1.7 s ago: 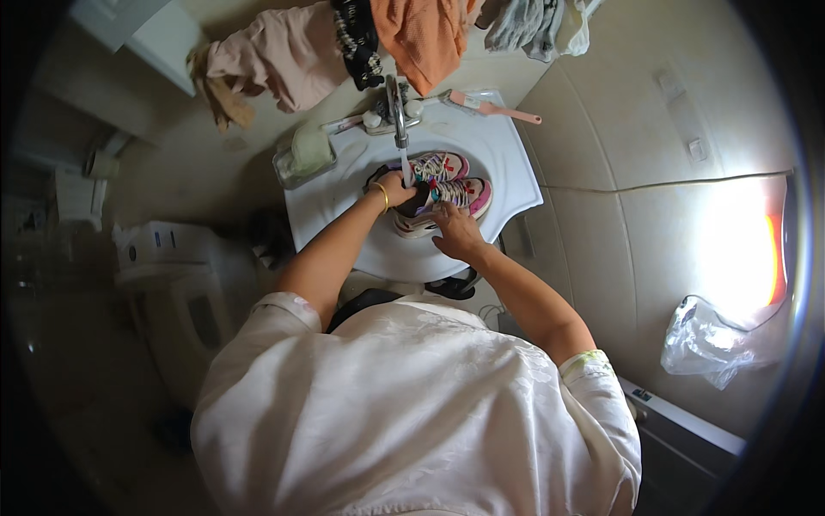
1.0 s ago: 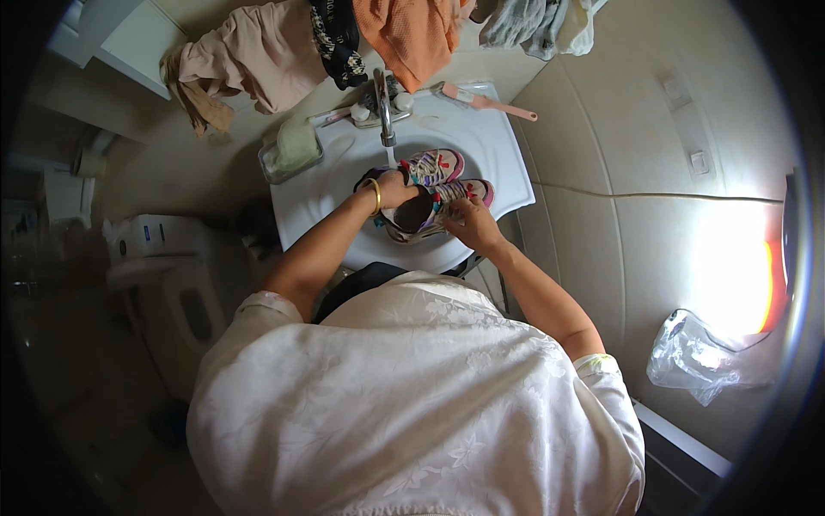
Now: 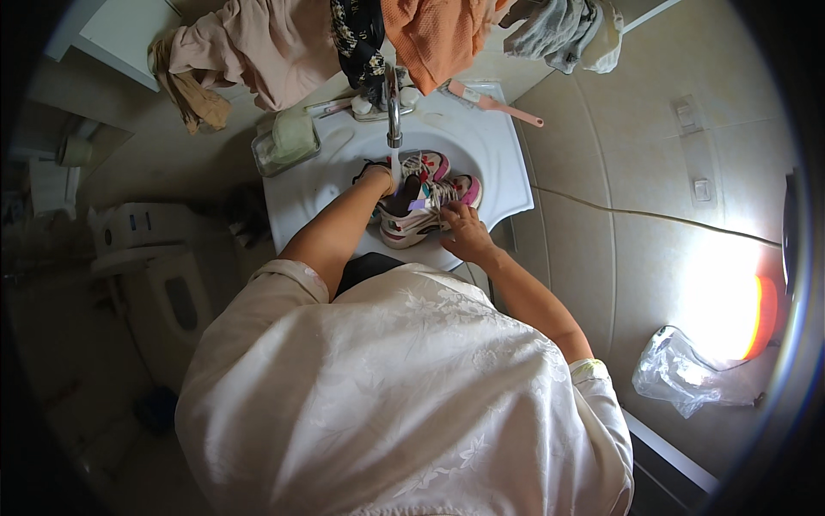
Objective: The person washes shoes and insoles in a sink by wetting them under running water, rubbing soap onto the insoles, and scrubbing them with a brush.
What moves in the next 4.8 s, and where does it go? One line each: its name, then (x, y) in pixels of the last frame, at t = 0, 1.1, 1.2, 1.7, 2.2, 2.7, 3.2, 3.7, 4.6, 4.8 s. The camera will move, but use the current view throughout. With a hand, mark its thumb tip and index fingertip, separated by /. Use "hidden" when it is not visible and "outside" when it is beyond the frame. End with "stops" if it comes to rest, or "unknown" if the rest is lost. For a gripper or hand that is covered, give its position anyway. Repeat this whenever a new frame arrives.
pink and white sneaker: (407, 173) (382, 176) (384, 176) (393, 162) (385, 164) (370, 160) (374, 173) stops
gray-green insole with blue underside: hidden hidden hidden hidden (377, 171) (291, 225) (293, 224) (304, 216) stops
left hand: (396, 176)/(391, 170) (378, 174)/(374, 163) (377, 174)/(375, 164) (381, 171)/(377, 168) (369, 186)/(363, 182) (258, 234)/(259, 231) (329, 209)/(325, 196) (420, 225)/(418, 220) (408, 211)/(406, 204) (413, 210)/(411, 202)
right hand: (445, 237)/(442, 209) (430, 231)/(428, 199) (421, 226)/(413, 198) (394, 198)/(401, 172) (408, 163)/(410, 157) (407, 162)/(413, 153) (411, 217)/(400, 200) (432, 243)/(427, 240) (431, 240)/(423, 232) (432, 235)/(428, 231)

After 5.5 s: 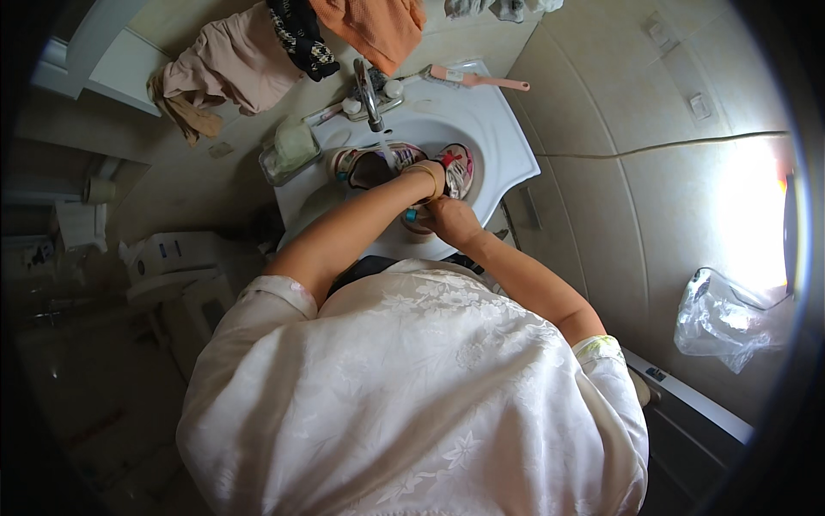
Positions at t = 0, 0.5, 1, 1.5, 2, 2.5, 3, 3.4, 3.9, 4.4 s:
pink and white sneaker: (376, 164) (376, 164) (376, 164) (376, 164) (376, 164) (376, 164) (374, 163) (401, 202) (418, 197) (417, 195)
pink and white sneaker: (441, 187) (442, 192) (442, 195) (443, 196) (448, 171) (412, 189) (413, 195) (455, 206) (469, 196) (471, 208)
gray-green insole with blue underside: (313, 206) (313, 206) (313, 206) (313, 206) (313, 206) (313, 206) (282, 194) (311, 244) (319, 185) (319, 185)
gray-green insole with blue underside: hidden hidden (430, 192) (370, 203) (339, 224) (337, 228) (318, 202) (330, 199) (374, 222) (365, 211)
left hand: (432, 191)/(428, 184) (435, 189)/(431, 191) (432, 177)/(427, 181) (333, 214)/(339, 211) (302, 231)/(298, 224) (321, 245)/(297, 226) (310, 226)/(304, 217) (321, 216)/(324, 217) (364, 196)/(363, 186) (394, 197)/(400, 179)
right hand: (423, 221)/(427, 206) (440, 212)/(447, 192) (441, 219)/(454, 193) (441, 213)/(451, 193) (450, 184)/(460, 174) (393, 200)/(402, 194) (389, 191)/(384, 185) (433, 186)/(431, 188) (447, 202)/(449, 202) (456, 196)/(459, 198)

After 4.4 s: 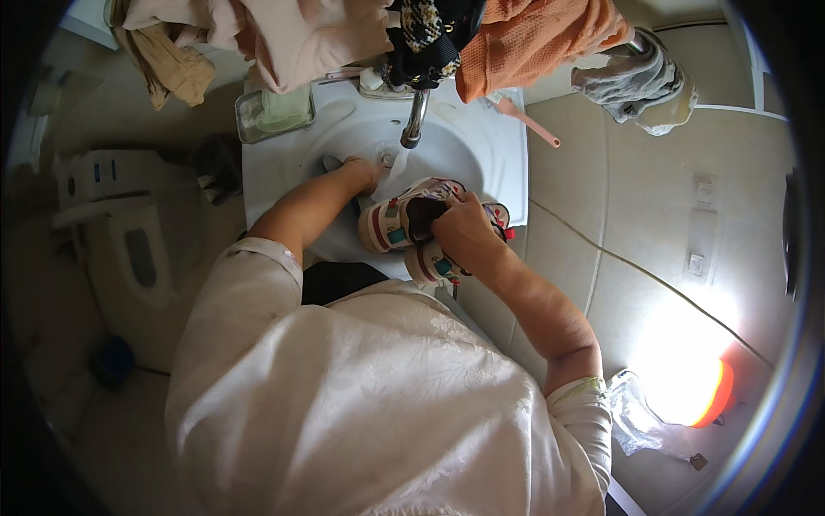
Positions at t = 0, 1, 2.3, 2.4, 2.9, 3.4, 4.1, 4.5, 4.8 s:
pink and white sneaker: (410, 215) (393, 197) (447, 156) (457, 155) (462, 150) (459, 148) (457, 159) stops
pink and white sneaker: (458, 246) (428, 243) (464, 212) (469, 209) (473, 205) (470, 201) (460, 210) stops
left hand: (366, 184)/(378, 165) (325, 173)/(316, 169) (322, 166)/(314, 160) (343, 166)/(340, 159) (381, 171)/(387, 162) (384, 158)/(382, 158) (391, 157)/(384, 155) (387, 153)/(383, 155) (380, 158)/(379, 159)
right hand: (449, 231)/(451, 233) (436, 209)/(435, 211) (488, 175)/(489, 177) (497, 174)/(496, 177) (505, 184)/(500, 185) (497, 183)/(494, 184) (501, 193)/(491, 188) stops

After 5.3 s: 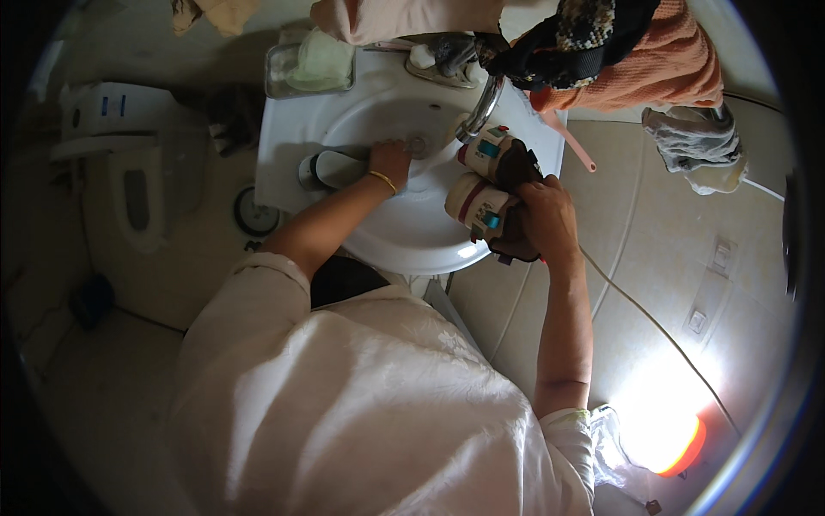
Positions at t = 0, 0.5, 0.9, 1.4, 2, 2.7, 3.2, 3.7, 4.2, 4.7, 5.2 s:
pink and white sneaker: (498, 157) (435, 135) (405, 143) (392, 142) stops
pink and white sneaker: (492, 214) (449, 189) (424, 195) (439, 206) stops
gray-green insole with blue underside: (322, 165) (325, 191) (287, 152) (443, 176) (434, 180) (476, 169) stops
gray-green insole with blue underside: (352, 172) (349, 185) (304, 160) (450, 131) (442, 127) (426, 158) (433, 145) (434, 139) (434, 156) (418, 160) (420, 148)
pink scrub brush: (565, 133) (565, 133) (565, 133) (565, 133) (565, 133) (556, 123) (534, 138) (532, 197) (470, 183) (451, 201) (427, 255)
left hand: (402, 158)/(401, 156) (344, 205)/(340, 156) (287, 190)/(269, 139) (429, 140)/(424, 117) (419, 146)/(408, 129) (403, 181)/(421, 162) (425, 146)/(449, 148) (417, 128)/(448, 139) (419, 145)/(437, 151) (413, 150)/(424, 156) (404, 139)/(423, 153)
right hand: (528, 200)/(523, 194) (444, 169)/(445, 169) (406, 169)/(404, 163) (447, 185)/(466, 161) (420, 185)/(450, 148) (562, 162)/(579, 137) (515, 165)/(541, 156) (524, 225)/(533, 204) (471, 197)/(468, 178) (470, 226)/(460, 195) (456, 264)/(448, 234)

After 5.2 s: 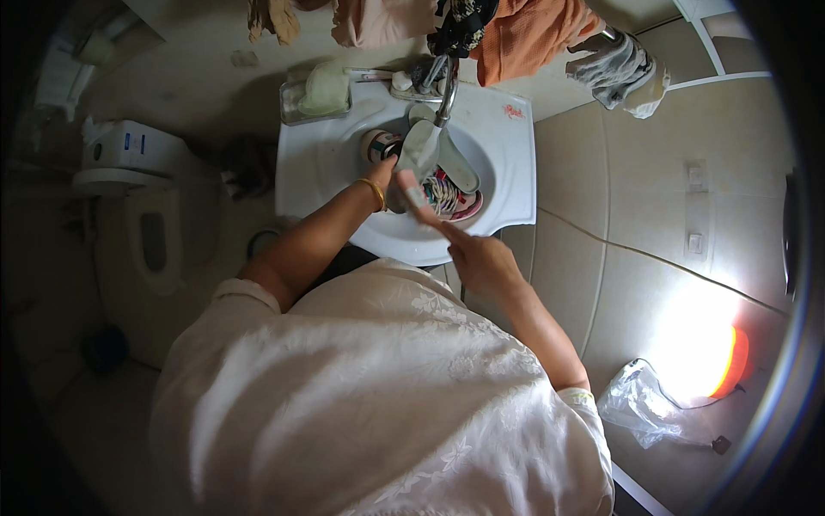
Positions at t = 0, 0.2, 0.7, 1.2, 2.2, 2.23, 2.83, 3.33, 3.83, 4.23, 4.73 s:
gray-green insole with blue underside: (451, 156) (451, 156) (451, 156) (451, 156) (451, 156) (451, 156) (451, 156) (451, 156) (458, 129) (425, 154) hidden
gray-green insole with blue underside: (414, 164) (418, 161) (418, 157) (412, 155) (390, 151) (388, 150) (391, 163) (403, 187) (400, 175) stops
pink scrub brush: (428, 214) (447, 171) (443, 171) (431, 187) (463, 207) (475, 206) (507, 218) (483, 236) (485, 237) (492, 220) (430, 189)
left hand: (399, 154)/(416, 165) (402, 149)/(423, 157) (389, 138)/(424, 154) (382, 138)/(415, 152) (389, 160)/(390, 156) (388, 161)/(388, 156) (412, 141)/(416, 127) (436, 127)/(440, 115) (435, 121)/(435, 111) (392, 194)/(384, 184) (385, 186)/(378, 179)
right hand: (457, 238)/(446, 214) (454, 208)/(448, 181) (449, 214)/(441, 189) (445, 227)/(437, 205) (467, 225)/(460, 207) (474, 220)/(469, 204) (496, 231)/(498, 228) (469, 269)/(476, 267) (469, 261)/(474, 259) (492, 248)/(493, 231) (444, 211)/(433, 191)

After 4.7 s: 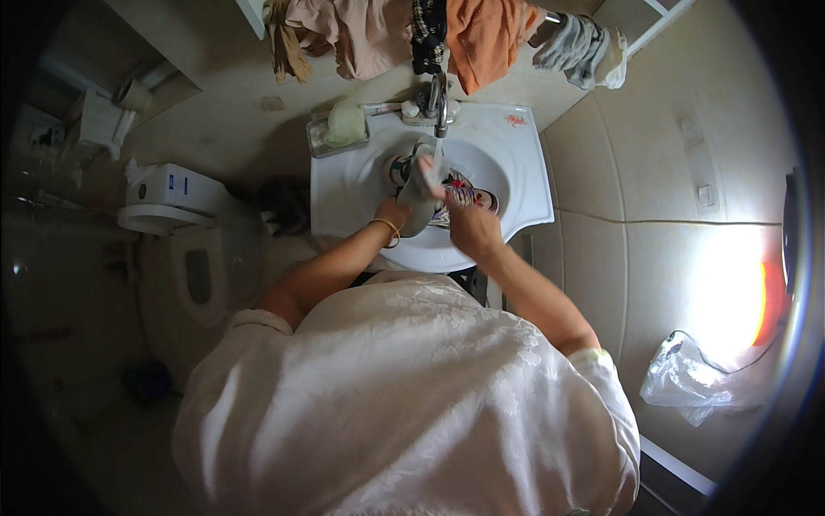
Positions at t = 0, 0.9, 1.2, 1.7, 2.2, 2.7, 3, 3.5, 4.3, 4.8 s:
gray-green insole with blue underside: (418, 191) (424, 191) (423, 192) (425, 195) (423, 194) (422, 192) (420, 195) (450, 176) stops
pink scrub brush: (440, 192) (439, 195) (435, 209) (441, 185) (478, 204) (488, 223) (483, 220) (500, 206) (459, 178) (448, 180)
left hand: (409, 204)/(403, 201) (413, 206)/(406, 205) (413, 209)/(406, 210) (417, 209)/(408, 207) (434, 161)/(430, 142) (434, 163)/(435, 143) (432, 161)/(434, 139) (418, 148)/(427, 145) (417, 162)/(438, 161) (421, 160)/(436, 159)
right hand: (460, 215)/(448, 199) (457, 213)/(452, 207) (460, 224)/(456, 215) (458, 201)/(452, 190) (498, 222)/(502, 215) (506, 247)/(506, 245) (502, 241)/(503, 241) (521, 234)/(524, 222) (472, 196)/(470, 183) (472, 204)/(460, 183)

